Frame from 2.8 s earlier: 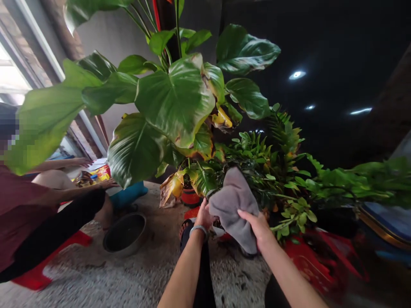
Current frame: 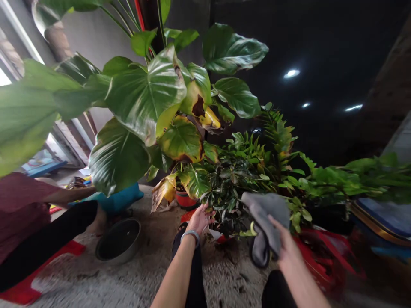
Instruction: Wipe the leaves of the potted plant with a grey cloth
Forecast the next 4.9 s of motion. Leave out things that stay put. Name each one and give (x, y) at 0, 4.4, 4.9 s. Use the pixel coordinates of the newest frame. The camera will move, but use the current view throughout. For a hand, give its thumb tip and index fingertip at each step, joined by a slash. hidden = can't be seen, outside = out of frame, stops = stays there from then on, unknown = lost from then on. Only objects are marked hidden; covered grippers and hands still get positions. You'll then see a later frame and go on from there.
grey cloth: (266, 222) hidden (218, 209)

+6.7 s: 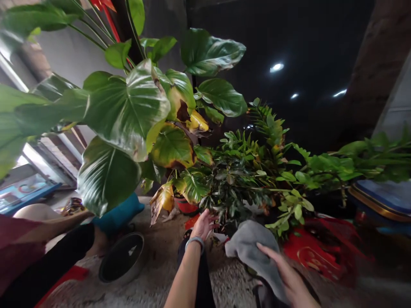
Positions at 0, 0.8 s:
grey cloth: (258, 252) (282, 191)
right hand: (258, 239)/(253, 239) (276, 193)/(277, 189)

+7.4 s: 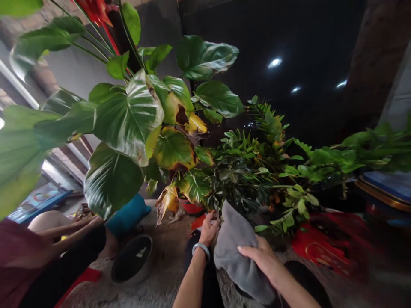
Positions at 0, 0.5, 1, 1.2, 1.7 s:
grey cloth: (240, 251) (246, 239) (262, 224) (273, 226) (268, 235)
right hand: (241, 242)/(238, 233) (246, 224)/(244, 224) (261, 213)/(262, 212) (270, 218)/(268, 216) (267, 222)/(265, 222)

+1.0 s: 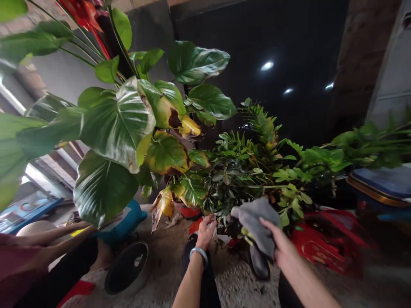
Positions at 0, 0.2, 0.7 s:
grey cloth: (258, 226) (269, 227) (264, 237)
right hand: (257, 215)/(258, 214) (266, 219)/(264, 218) (262, 224)/(261, 223)

